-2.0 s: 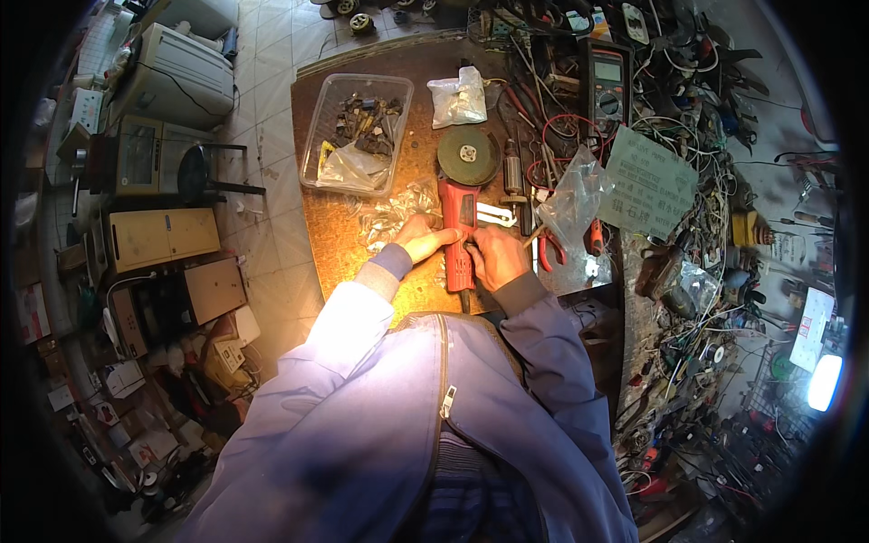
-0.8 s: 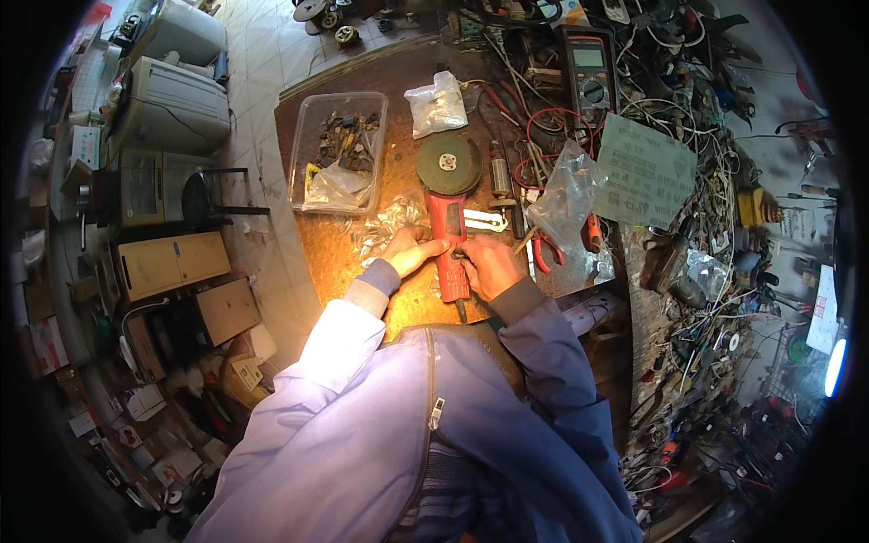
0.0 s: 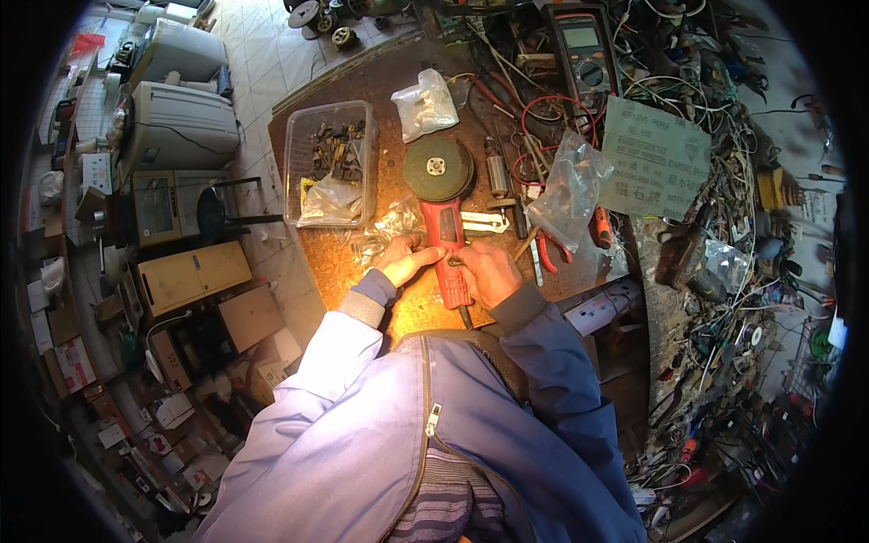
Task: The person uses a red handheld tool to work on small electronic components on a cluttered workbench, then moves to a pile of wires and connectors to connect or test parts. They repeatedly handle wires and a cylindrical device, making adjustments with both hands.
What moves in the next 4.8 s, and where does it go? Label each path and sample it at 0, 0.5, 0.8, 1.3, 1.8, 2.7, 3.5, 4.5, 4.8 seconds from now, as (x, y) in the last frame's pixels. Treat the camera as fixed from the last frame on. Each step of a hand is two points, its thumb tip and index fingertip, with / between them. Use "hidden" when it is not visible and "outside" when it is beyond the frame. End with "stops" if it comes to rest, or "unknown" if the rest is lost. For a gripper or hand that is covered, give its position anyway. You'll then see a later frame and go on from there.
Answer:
red angle grinder: (444, 223) (445, 223) (449, 224) (458, 225) (447, 242) stops
small carbon brush with spring: (455, 258) (467, 258) (475, 258) (465, 274) (333, 323) (216, 284) (189, 119) outside hidden
left hand: (441, 251)/(438, 252) (442, 251)/(440, 251) (451, 251)/(444, 250) (454, 248)/(448, 247) (300, 325)/(304, 291) (207, 276)/(212, 270) (181, 119)/(189, 117) outside outside
right hand: (465, 268)/(458, 253) (474, 264)/(471, 253) (484, 263)/(480, 252) (474, 279)/(471, 265) (339, 330)/(338, 316) (220, 287)/(220, 280) (189, 120)/(193, 117) outside outside

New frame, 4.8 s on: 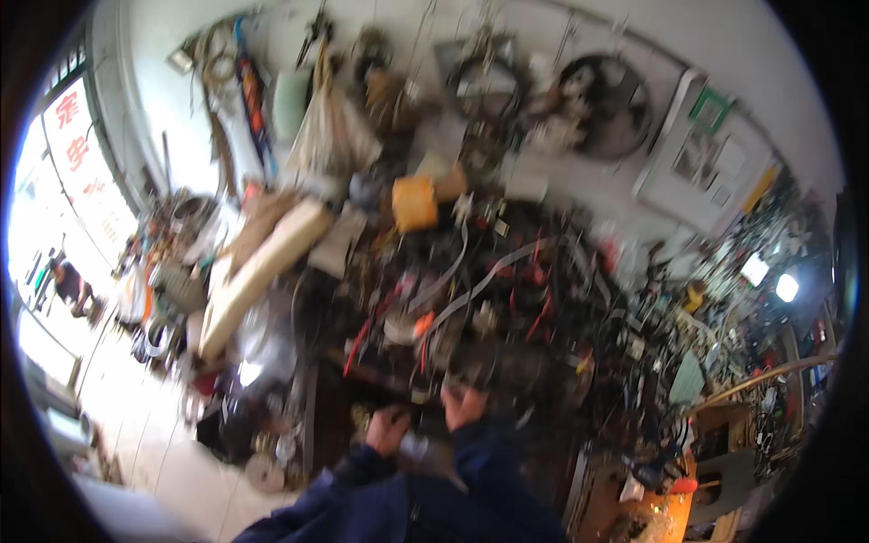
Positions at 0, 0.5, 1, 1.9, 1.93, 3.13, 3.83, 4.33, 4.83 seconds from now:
left hand: (402, 419)/(403, 412) (423, 398)/(423, 397) (427, 401)/(418, 400) (418, 403)/(414, 400) (419, 404)/(415, 401) (419, 395)/(414, 393) stops
right hand: (437, 391)/(442, 392) (433, 364)/(444, 362) (437, 362)/(447, 361) (429, 393)/(436, 391) (428, 395)/(436, 393) (435, 389)/(438, 390) stops

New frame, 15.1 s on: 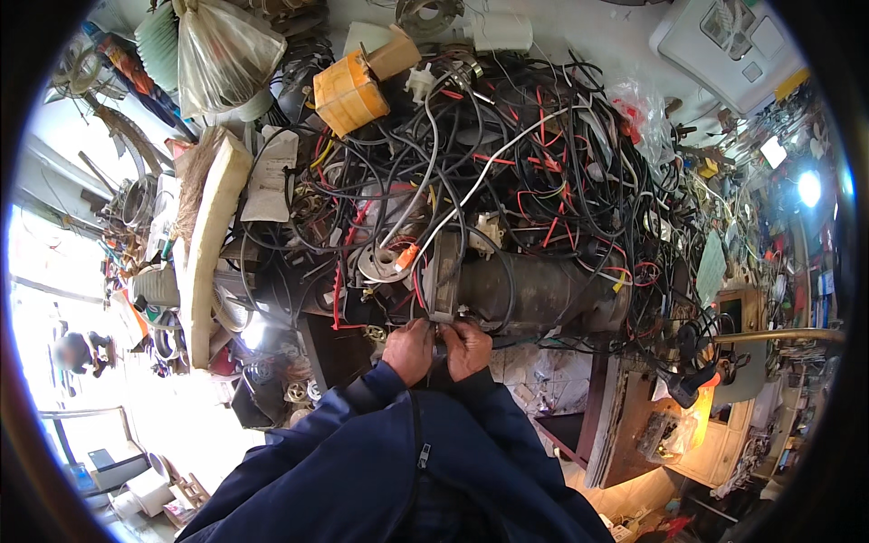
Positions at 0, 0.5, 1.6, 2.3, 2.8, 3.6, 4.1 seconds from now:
small carbon brush with spring: hidden hidden (419, 331) (416, 326) (421, 320) (443, 312) (442, 312)
left hand: (431, 331)/(427, 331) (431, 330)/(426, 330) (410, 336)/(421, 315) (409, 331)/(423, 313) (415, 325)/(424, 313) (438, 316)/(439, 306) (438, 315)/(436, 311)
right hand: (446, 327)/(448, 324) (446, 324)/(448, 321) (456, 319)/(457, 319) (456, 315)/(453, 309) (461, 317)/(458, 309) stops

